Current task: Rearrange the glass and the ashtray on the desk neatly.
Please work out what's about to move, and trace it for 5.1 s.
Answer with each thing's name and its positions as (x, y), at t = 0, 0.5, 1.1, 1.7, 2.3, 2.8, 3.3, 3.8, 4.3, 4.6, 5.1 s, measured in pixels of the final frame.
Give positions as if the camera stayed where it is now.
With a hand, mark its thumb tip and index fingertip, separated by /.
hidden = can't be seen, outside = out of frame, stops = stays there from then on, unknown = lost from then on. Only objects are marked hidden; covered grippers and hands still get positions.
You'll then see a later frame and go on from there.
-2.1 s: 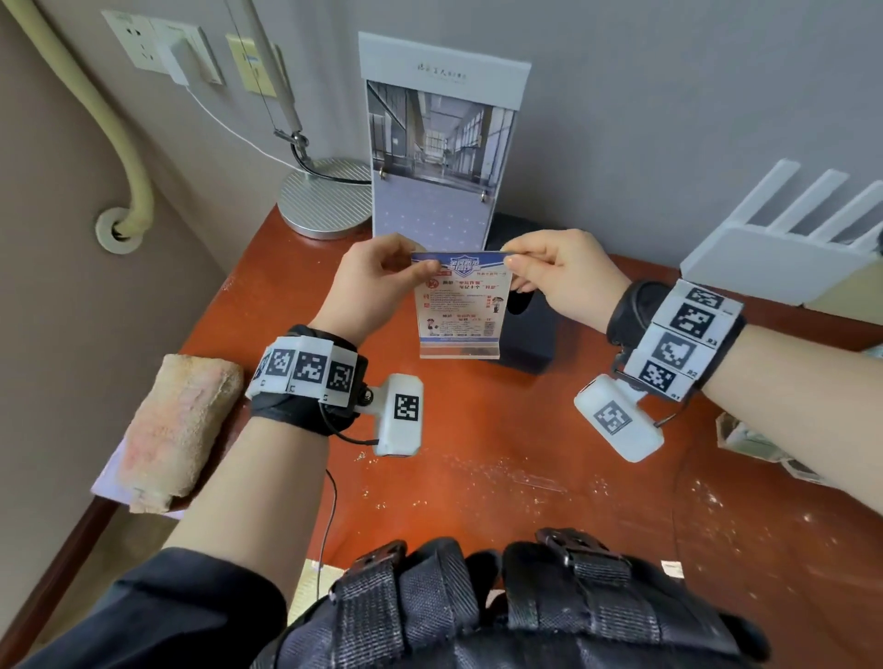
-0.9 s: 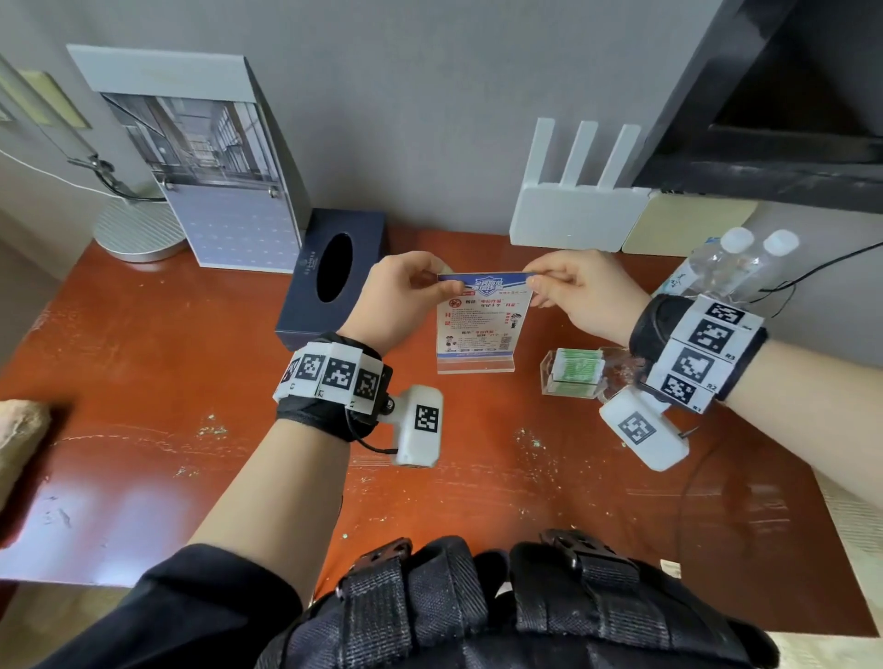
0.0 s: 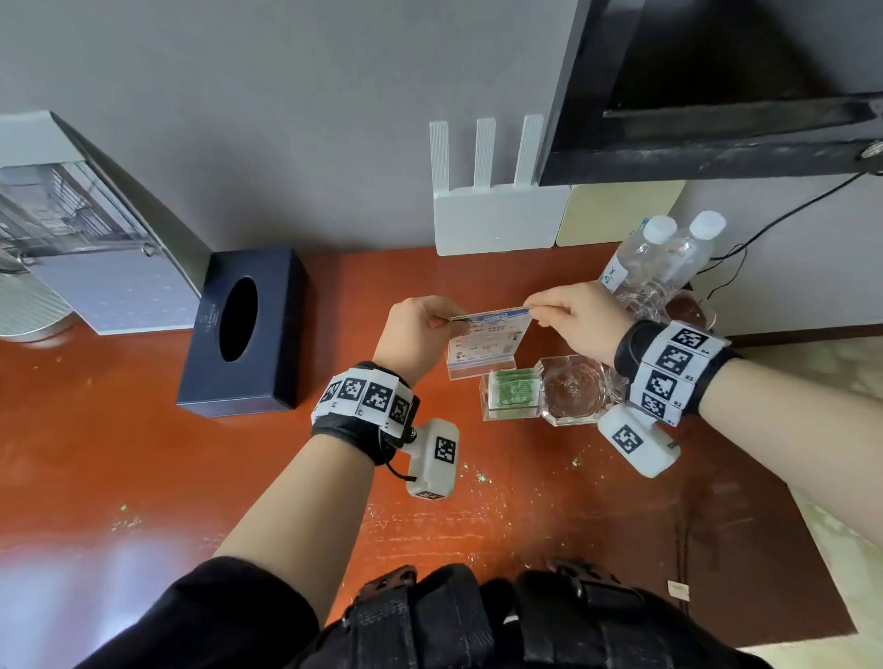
standing desk calendar: (76, 234) (76, 234) (76, 234) (76, 234) (76, 234) (76, 234) (76, 234) (77, 229) (85, 228) (73, 235) (29, 252)
left hand: (463, 321)/(466, 319) (477, 324)/(481, 323) (477, 343)/(477, 311) (373, 351)/(368, 327) (154, 436)/(163, 424) (72, 416)/(75, 404) outside outside outside outside outside
right hand: (534, 308)/(522, 300) (552, 310)/(538, 304) (550, 329)/(537, 301) (422, 353)/(413, 340) (226, 438)/(238, 431) (111, 408)/(132, 407) (64, 279)/(79, 284) (81, 214)/(130, 155) (88, 196)/(106, 160) (83, 202)/(96, 168) (42, 206)/(55, 181)

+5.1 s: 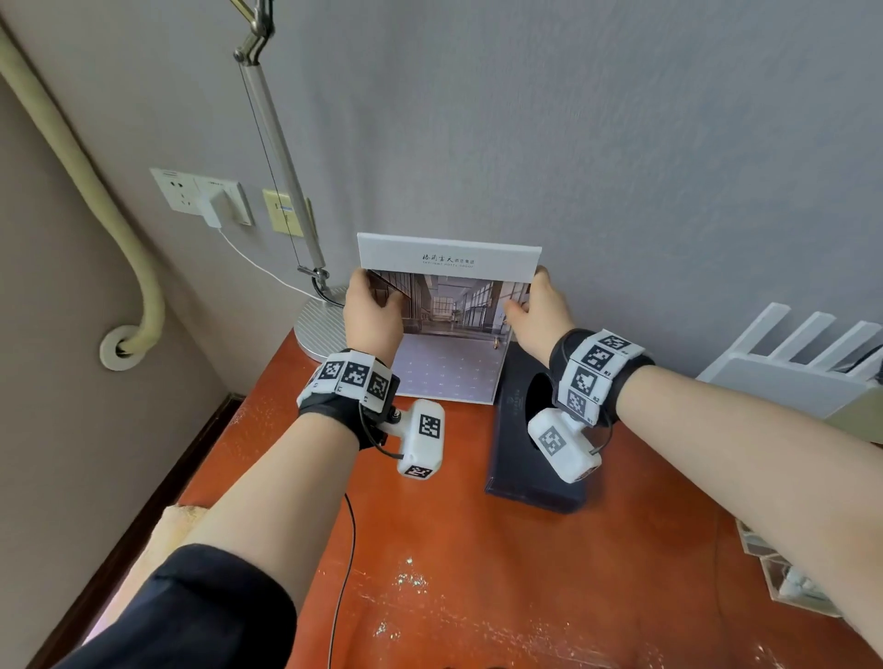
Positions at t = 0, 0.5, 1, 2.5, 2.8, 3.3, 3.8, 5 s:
standing desk calendar: (447, 317) (451, 294) (582, 311) (858, 405) (863, 425) outside outside outside
left hand: (396, 293)/(389, 277) (381, 270)/(366, 245) (525, 283)/(503, 250) (851, 389)/(818, 353) (861, 404)/(826, 371) outside/(856, 380) outside (754, 498)/(727, 475)
right hand: (513, 297)/(519, 279) (542, 271)/(543, 249) (720, 289)/(716, 264) outside outside outside outside (851, 507)/(814, 476)

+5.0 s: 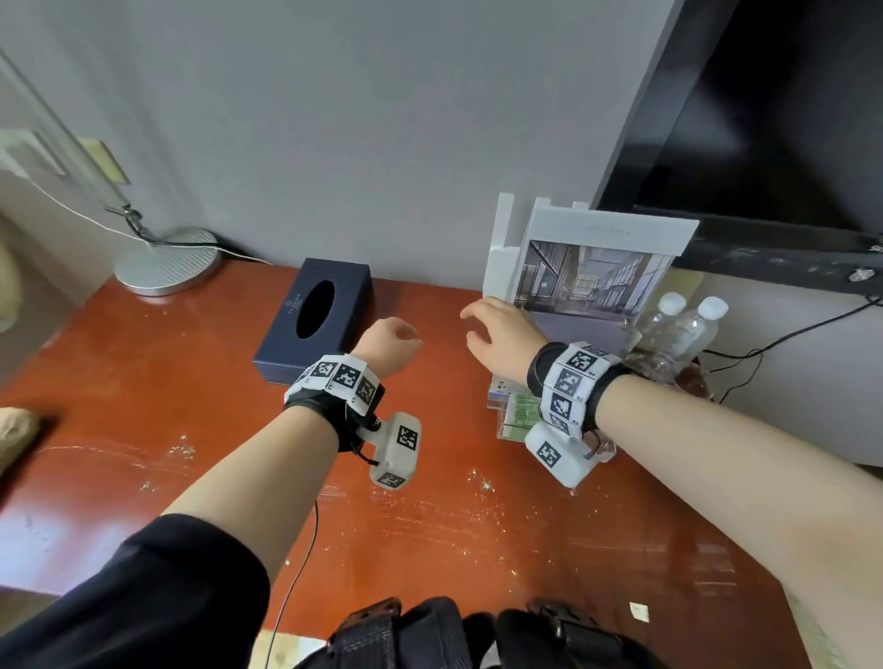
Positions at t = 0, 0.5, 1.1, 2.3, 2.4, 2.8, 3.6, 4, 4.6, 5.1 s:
navy tissue box: (315, 317) (315, 317) (315, 317) (359, 331) (377, 331) (435, 346) (460, 358) (461, 356) (471, 358) (478, 342)
left hand: (418, 338)/(415, 328) (293, 334)/(291, 318) (268, 312)/(262, 304) (332, 320)/(323, 315) (348, 320)/(339, 315) (409, 331)/(394, 326) (429, 340)/(420, 328) (411, 347)/(425, 336) (409, 349)/(421, 331) (355, 354)/(362, 334)
right hand: (471, 328)/(460, 313) (330, 351)/(339, 315) (316, 321)/(347, 316) (354, 329)/(382, 330) (371, 329)/(399, 330) (430, 341)/(457, 338) (462, 346)/(481, 340) (456, 355)/(466, 345) (461, 352)/(471, 340) (396, 367)/(413, 353)

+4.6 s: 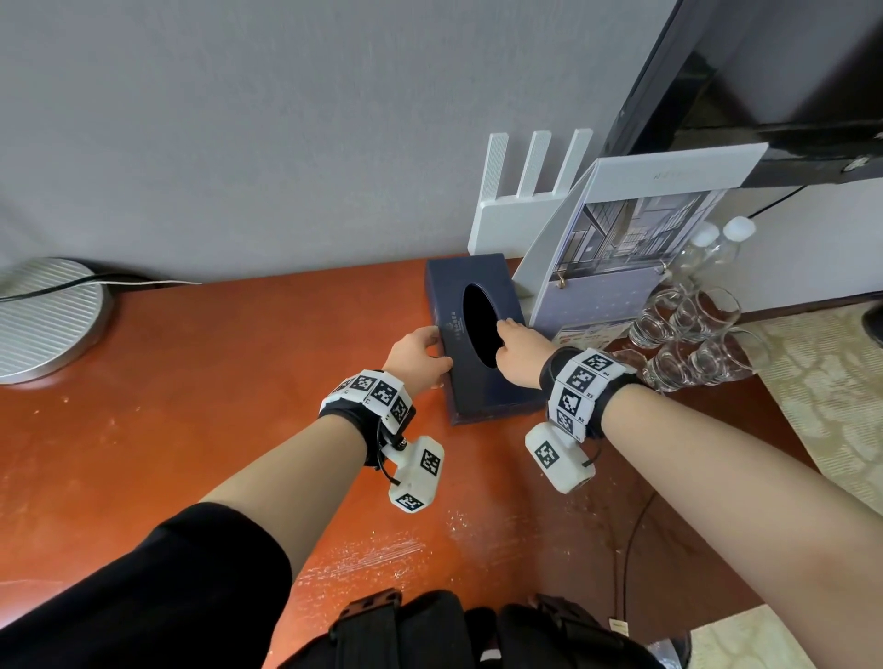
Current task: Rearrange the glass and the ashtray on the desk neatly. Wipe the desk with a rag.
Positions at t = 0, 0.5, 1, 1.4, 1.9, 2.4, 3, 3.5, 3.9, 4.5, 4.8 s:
yellow and pink rag: outside outside outside outside outside outside outside (2, 657) outside (27, 577) (68, 617)
left hand: (443, 360)/(442, 330) (395, 394)/(385, 361) (327, 501)/(323, 474) (258, 605)/(248, 569) outside outside outside outside outside outside outside
right hand: (506, 348)/(503, 325) (453, 395)/(454, 366) (377, 484)/(381, 475) (318, 564)/(316, 537) (264, 656)/(262, 624) outside outside outside outside outside outside

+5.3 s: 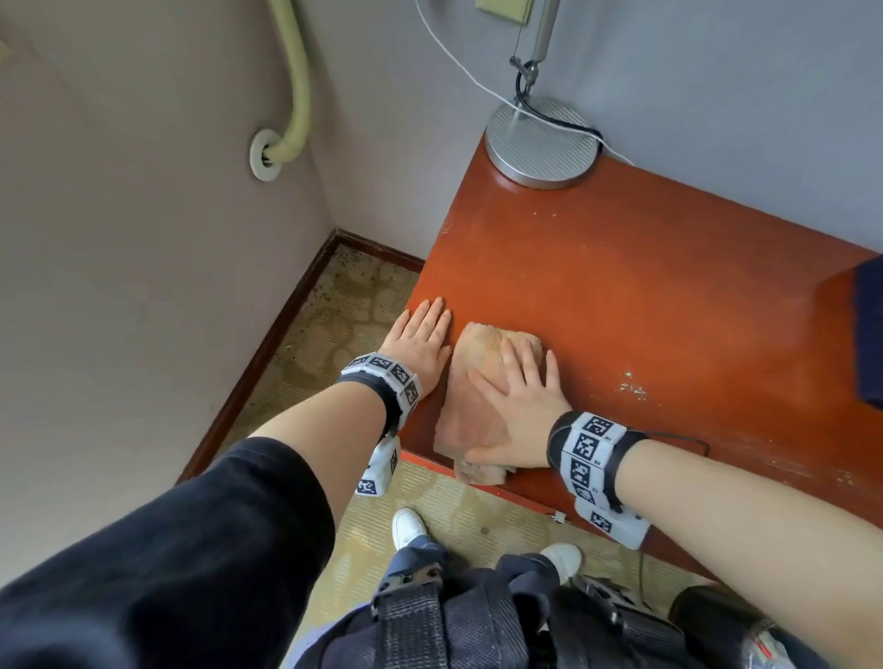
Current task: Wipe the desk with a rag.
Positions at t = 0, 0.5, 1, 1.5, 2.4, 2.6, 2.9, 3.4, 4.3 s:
yellow and pink rag: (486, 400) (525, 364) (529, 371) (515, 429) (551, 400) (567, 375) (596, 359) (591, 410) (608, 472)
left hand: (448, 345)/(446, 308) (456, 343)/(446, 304) (457, 344)/(445, 305) (459, 351)/(457, 315) (487, 346)/(478, 307) (486, 347)/(477, 309) (485, 348)/(475, 312) (544, 383)/(529, 332) (568, 389)/(547, 334)
right hand: (463, 451)/(473, 361) (501, 406)/(515, 326) (497, 419)/(516, 338) (518, 507)/(497, 411) (559, 465)/(530, 372) (547, 429)/(554, 341) (551, 388)/(602, 328) (546, 445)/(591, 378) (650, 552)/(598, 463)

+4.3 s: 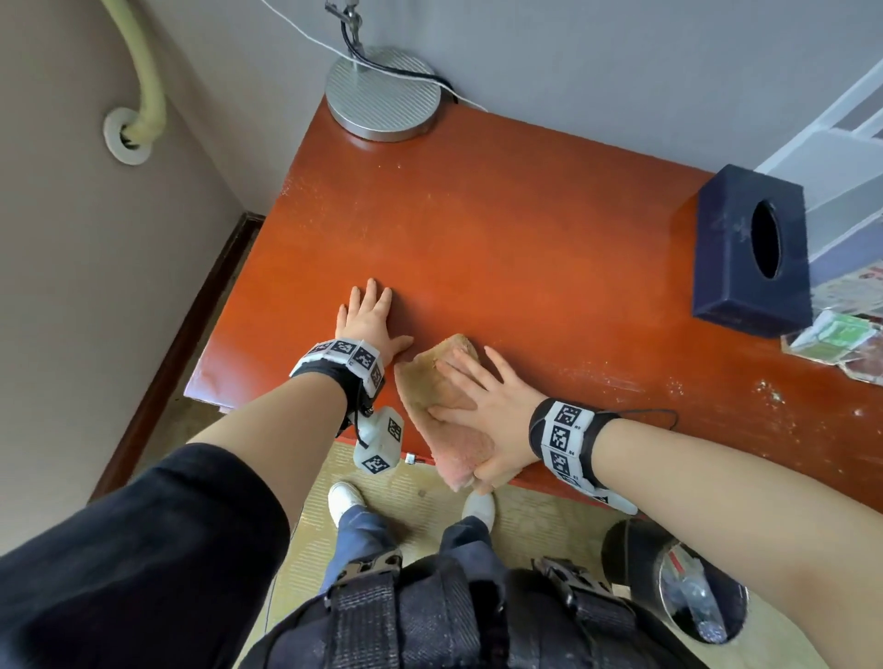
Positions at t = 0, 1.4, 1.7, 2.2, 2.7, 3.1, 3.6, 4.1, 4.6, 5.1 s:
yellow and pink rag: (450, 410) (514, 367) (515, 413) (543, 403) (566, 332) (572, 349) (557, 420) (578, 422) (607, 366) (613, 359)
left hand: (408, 335)/(386, 284) (461, 353)/(419, 291) (485, 358)/(436, 289) (500, 365)/(454, 290) (497, 367)/(450, 299) (496, 367)/(452, 301) (508, 362)/(484, 303) (545, 344)/(497, 280) stops
right hand: (472, 476)/(429, 400) (472, 400)/(504, 339) (489, 462)/(495, 387) (540, 456)/(521, 383) (540, 369)/(547, 309) (532, 377)/(561, 324) (522, 460)/(541, 391) (589, 482)/(555, 413) (595, 407)/(584, 343) (578, 385)/(603, 341)

